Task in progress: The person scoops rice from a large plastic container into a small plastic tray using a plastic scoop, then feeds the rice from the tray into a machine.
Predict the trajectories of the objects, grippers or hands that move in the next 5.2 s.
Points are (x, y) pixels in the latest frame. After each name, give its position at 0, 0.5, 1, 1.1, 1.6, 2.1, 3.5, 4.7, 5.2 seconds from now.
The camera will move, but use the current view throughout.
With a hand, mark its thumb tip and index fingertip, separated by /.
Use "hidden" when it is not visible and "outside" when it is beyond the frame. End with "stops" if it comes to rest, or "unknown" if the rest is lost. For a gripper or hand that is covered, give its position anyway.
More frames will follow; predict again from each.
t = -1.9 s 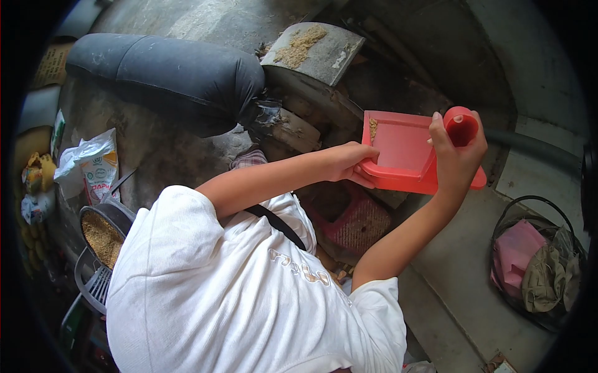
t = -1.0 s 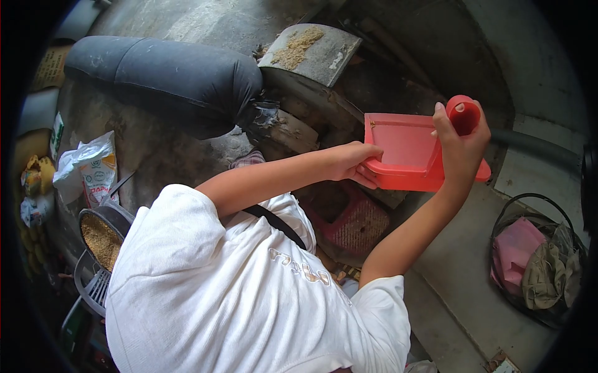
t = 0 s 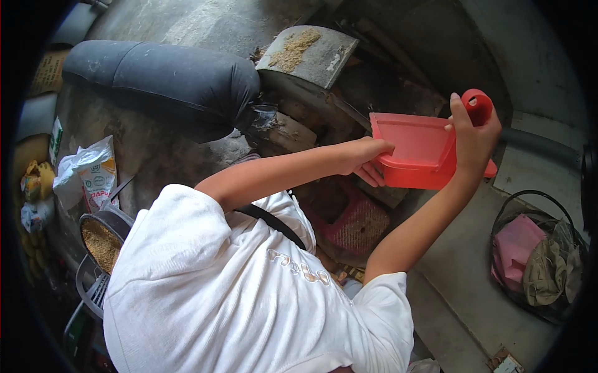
red plastic scoop (dustpan): (419, 151) (417, 147) (420, 195) (415, 209) (355, 270) (210, 309) (101, 315) (101, 291) (104, 288)
left hand: (393, 147)/(394, 161) (390, 144)/(386, 152) (382, 178)/(373, 137) (375, 218)/(389, 176) (363, 274)/(381, 258) (274, 306)/(242, 305) (117, 324)/(114, 329) (110, 301)/(108, 306) (114, 303)/(111, 305)
right hand: (454, 95)/(461, 102) (460, 111)/(467, 122) (469, 242)/(460, 246) (466, 255)/(455, 256) (415, 301)/(412, 292) (249, 351)/(274, 342) (83, 276)/(75, 272) (92, 241)/(84, 235) (92, 243)/(86, 241)

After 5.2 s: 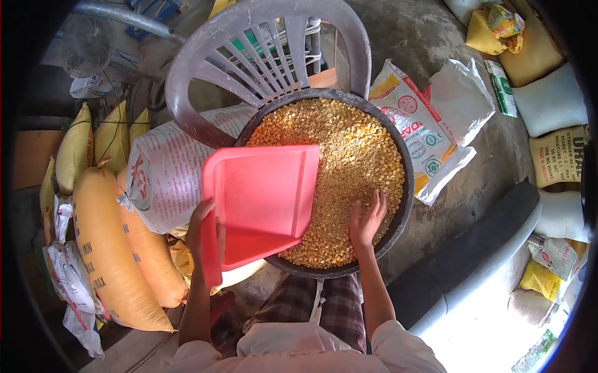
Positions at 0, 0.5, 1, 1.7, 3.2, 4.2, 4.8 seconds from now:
red plastic scoop (dustpan): (259, 203) (245, 163) (261, 147) (255, 166) (250, 177) (255, 177) (284, 200)
left hand: (212, 222)/(209, 203) (213, 204)/(214, 184) (242, 171)/(238, 144) (217, 180)/(217, 166) (221, 186)/(215, 176) (216, 189)/(207, 181) (235, 218)/(223, 207)
right hand: (359, 203)/(378, 190) (362, 157)/(376, 145) (351, 160)/(372, 147) (342, 160)/(362, 147) (288, 172)/(308, 153) (320, 181)/(320, 185) (359, 208)/(366, 204)

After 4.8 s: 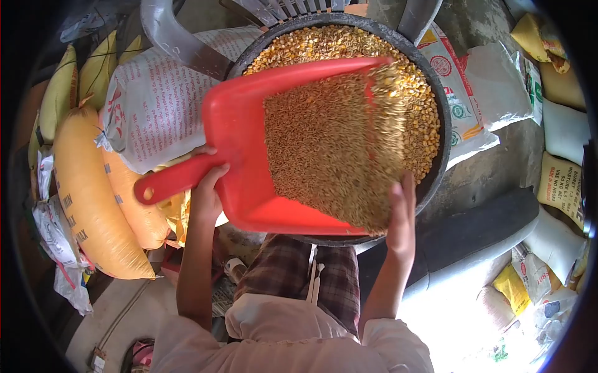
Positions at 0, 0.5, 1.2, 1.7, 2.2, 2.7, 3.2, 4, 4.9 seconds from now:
red plastic scoop (dustpan): (294, 149) (301, 175) (349, 257) (369, 298) (356, 345) (376, 330) (377, 312) (385, 329) (402, 336)
left hand: (227, 167)/(212, 151) (204, 217)/(184, 195) (221, 322)/(186, 299) (111, 264)/(176, 185) (236, 299)/(270, 270) (400, 199)/(397, 196) (449, 193)/(436, 202) (483, 228)/(470, 253) (482, 270)/(456, 287)
right hand: (395, 183)/(396, 175) (497, 238)/(464, 196) (410, 292)/(433, 249) (378, 361)/(393, 334) (320, 368)/(342, 353) outside/(307, 353) (216, 317)/(259, 301) (329, 193)/(318, 195) (297, 235)/(308, 235)

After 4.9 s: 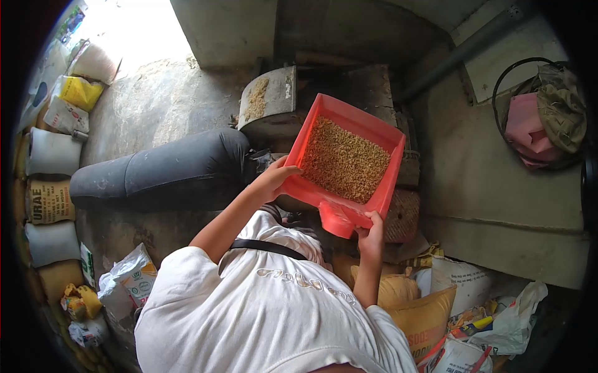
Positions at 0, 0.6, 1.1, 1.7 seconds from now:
red plastic scoop (dustpan): (344, 160) (342, 148) (347, 135) (350, 131)
left hand: (301, 171)/(302, 158) (303, 168)/(303, 152) (321, 159)/(321, 147) (327, 156)/(326, 146)
right hand: (370, 212)/(366, 210) (330, 215)/(359, 176) (337, 154)/(345, 157) (345, 144)/(352, 147)

